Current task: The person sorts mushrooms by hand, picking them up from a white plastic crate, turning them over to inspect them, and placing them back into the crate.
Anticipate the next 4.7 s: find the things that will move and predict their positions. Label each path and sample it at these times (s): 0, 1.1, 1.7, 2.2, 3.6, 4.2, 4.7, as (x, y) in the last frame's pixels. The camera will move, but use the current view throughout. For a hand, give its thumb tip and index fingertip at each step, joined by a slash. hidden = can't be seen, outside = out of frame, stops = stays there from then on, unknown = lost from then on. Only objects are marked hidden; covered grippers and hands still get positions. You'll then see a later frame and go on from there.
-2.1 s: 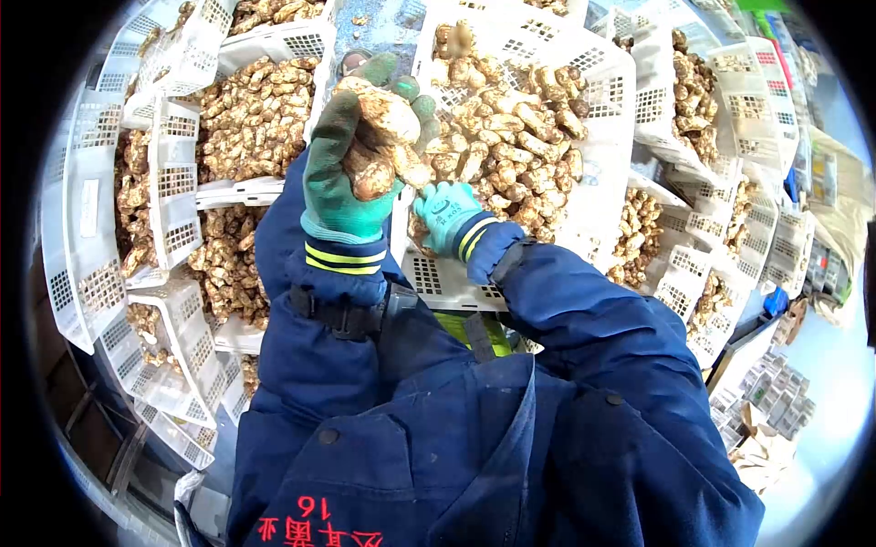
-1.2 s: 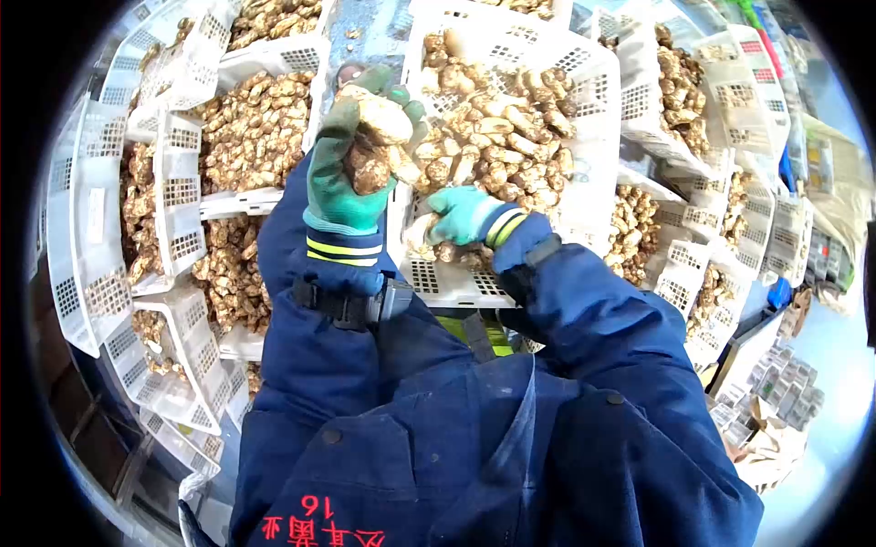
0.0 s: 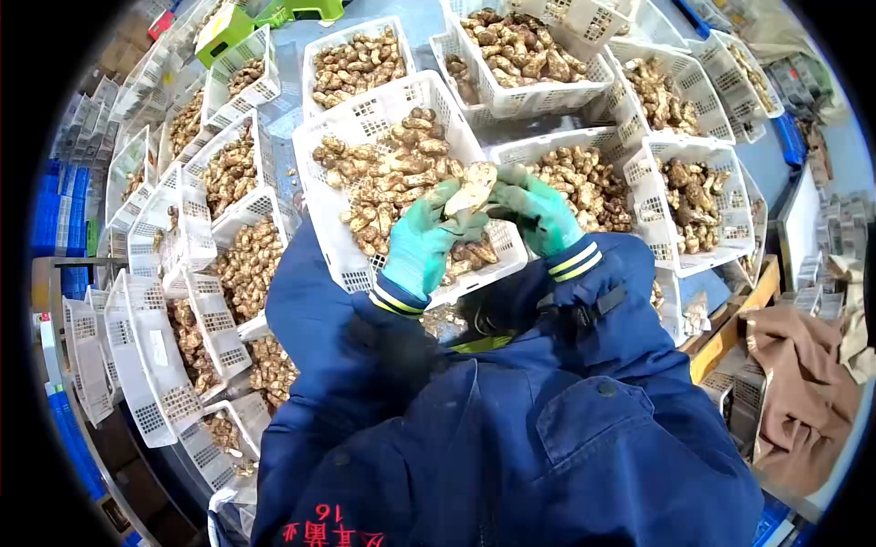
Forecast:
pale thick-stemmed mushroom: (472, 189) (463, 224) (471, 211) (476, 231) hidden hidden hidden
left hand: (466, 213)/(456, 183) (357, 231)/(378, 226) (369, 238)/(381, 232) (367, 236)/(378, 234) (265, 236)/(277, 219) (258, 232)/(281, 214) (275, 223)/(293, 212)
right hand: (506, 191)/(488, 167) (470, 221)/(461, 218) (487, 216)/(457, 189) (479, 213)/(472, 204) (364, 249)/(353, 232) (361, 259)/(346, 243) (363, 259)/(358, 244)

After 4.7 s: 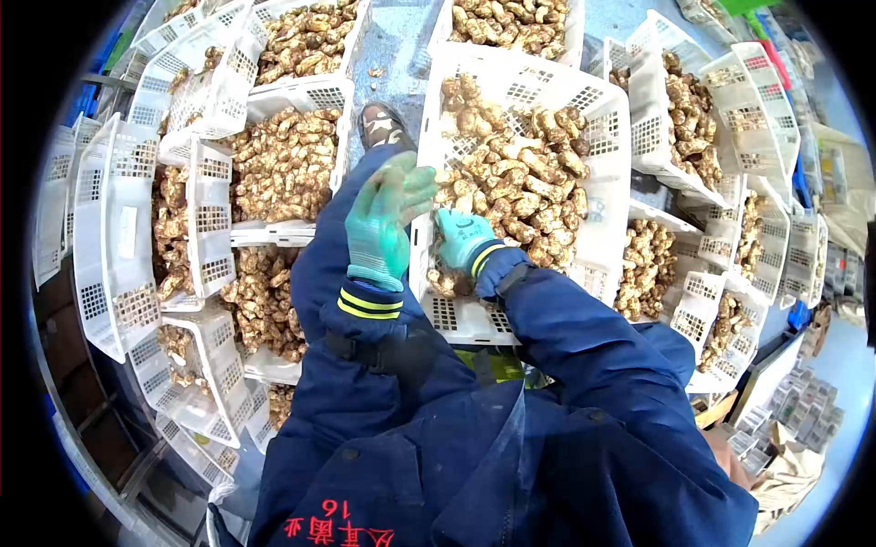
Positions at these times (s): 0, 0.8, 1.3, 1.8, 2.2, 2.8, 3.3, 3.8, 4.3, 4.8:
handful of brown and white mushrooms: hidden (366, 194) (384, 213) (398, 216) (409, 222) (473, 229) (456, 224) (465, 233) (475, 226) (509, 268)
left hand: (389, 174)/(408, 161) (320, 171)/(370, 146) (376, 181)/(383, 158) (401, 183)/(413, 161) (414, 183)/(429, 166) (445, 189)/(474, 162) (421, 180)/(473, 167) (464, 197)/(477, 185) (475, 204)/(478, 177) (524, 274)/(541, 261)
right hand: (441, 242)/(440, 219) (440, 199)/(445, 172) (553, 206)/(554, 195) (468, 215)/(467, 198) (477, 225)/(481, 216) (521, 128)/(519, 123) (503, 122)/(512, 98) (445, 155)/(450, 123) (492, 168)/(481, 154) (502, 195)/(501, 172)

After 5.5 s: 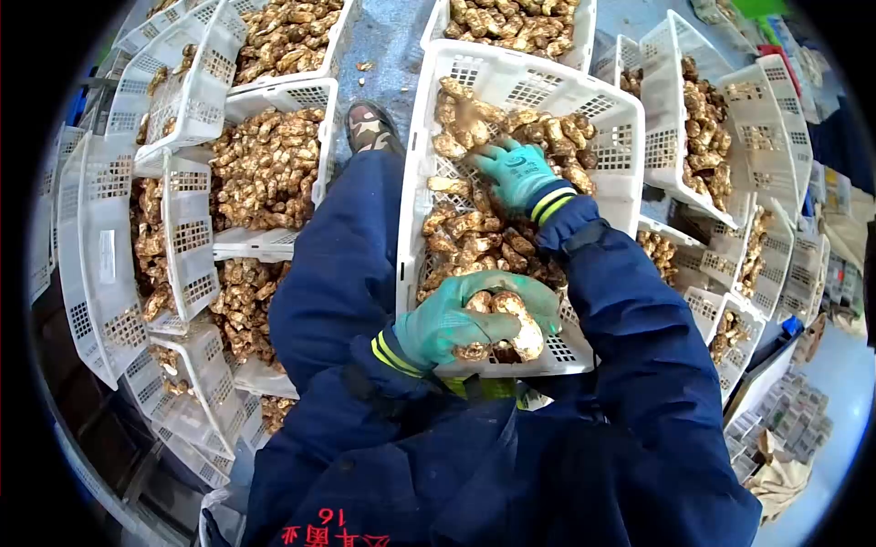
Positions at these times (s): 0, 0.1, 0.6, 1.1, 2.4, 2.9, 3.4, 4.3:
handful of brown and white mushrooms: (498, 325) (496, 312) (473, 281) (495, 318) (514, 343) (511, 339) (504, 317) (499, 308)
left hand: (520, 332)/(546, 298) (511, 311)/(539, 283) (466, 255)/(496, 230) (518, 314)/(545, 294) (538, 327)/(563, 308) (537, 328)/(558, 318) (517, 295)/(538, 266) (521, 290)/(537, 269)
right hand: (497, 177)/(475, 157) (498, 180)/(477, 160) (546, 149)/(532, 136) (490, 184)/(477, 169) (545, 189)/(537, 172) (507, 215)/(507, 195) (559, 210)/(552, 208) (447, 141)/(479, 125)

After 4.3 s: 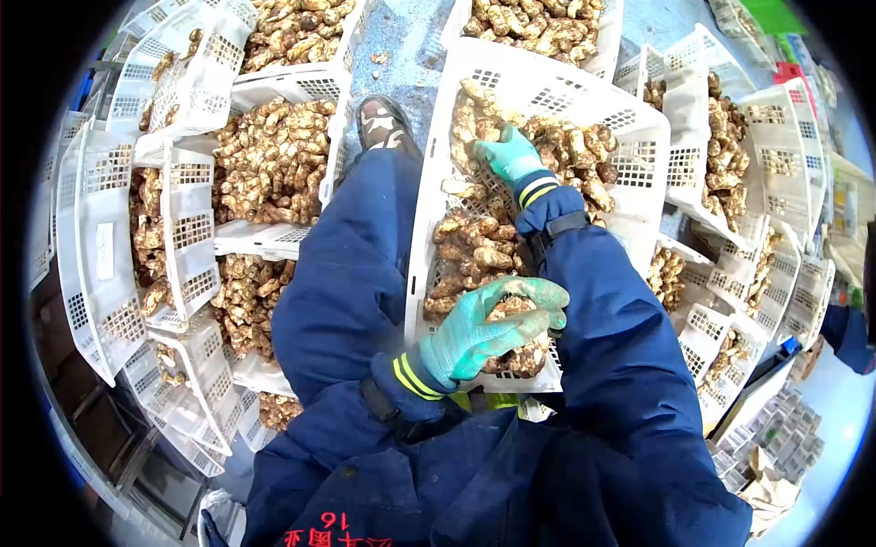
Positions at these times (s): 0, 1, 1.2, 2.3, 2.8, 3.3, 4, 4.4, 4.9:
handful of brown and white mushrooms: (516, 338) (542, 327) (650, 368) hidden hidden hidden hidden hidden hidden
oblong tan mushroom: hidden (715, 318) (737, 377) (329, 442) hidden hidden hidden hidden hidden
left hand: (541, 321)/(557, 298) (549, 287)/(573, 279) (654, 367)/(675, 338) (330, 468)/(318, 409) (156, 410)/(169, 381) (404, 328)/(429, 271) (490, 235)/(472, 208) (505, 330)/(507, 289) (534, 265)/(540, 264)
right hand: (465, 145)/(498, 129) (737, 330)/(707, 311) (749, 389)/(731, 372) (579, 346)/(564, 348) (564, 348)/(547, 348) (565, 352)/(553, 358) (554, 352)/(555, 354) (557, 346)/(558, 346) (581, 307)/(590, 262)

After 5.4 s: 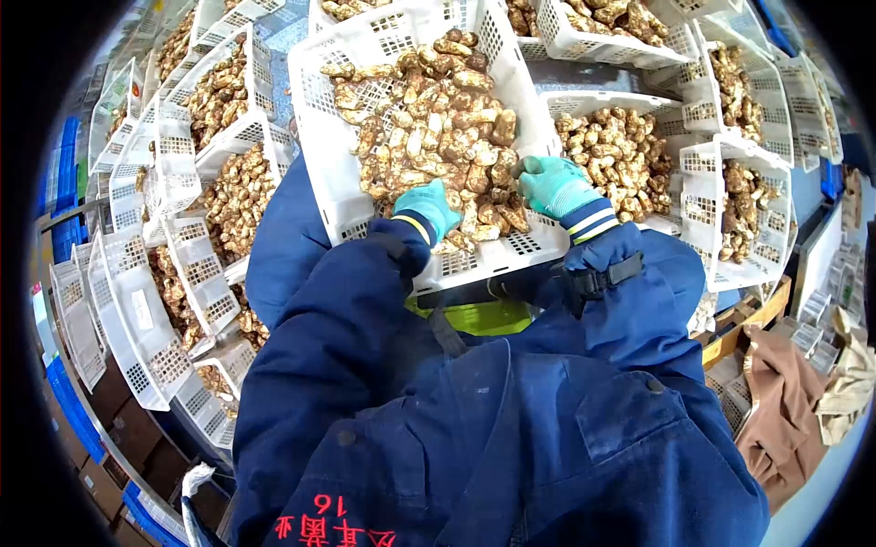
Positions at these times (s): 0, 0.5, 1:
handful of brown and white mushrooms: (361, 181) (331, 184) (327, 195)
left hand: (460, 216)/(436, 188) (282, 177)/(343, 134) (265, 170)/(329, 144)
right hand: (521, 183)/(516, 180) (477, 170)/(495, 140) (494, 133)/(480, 128)

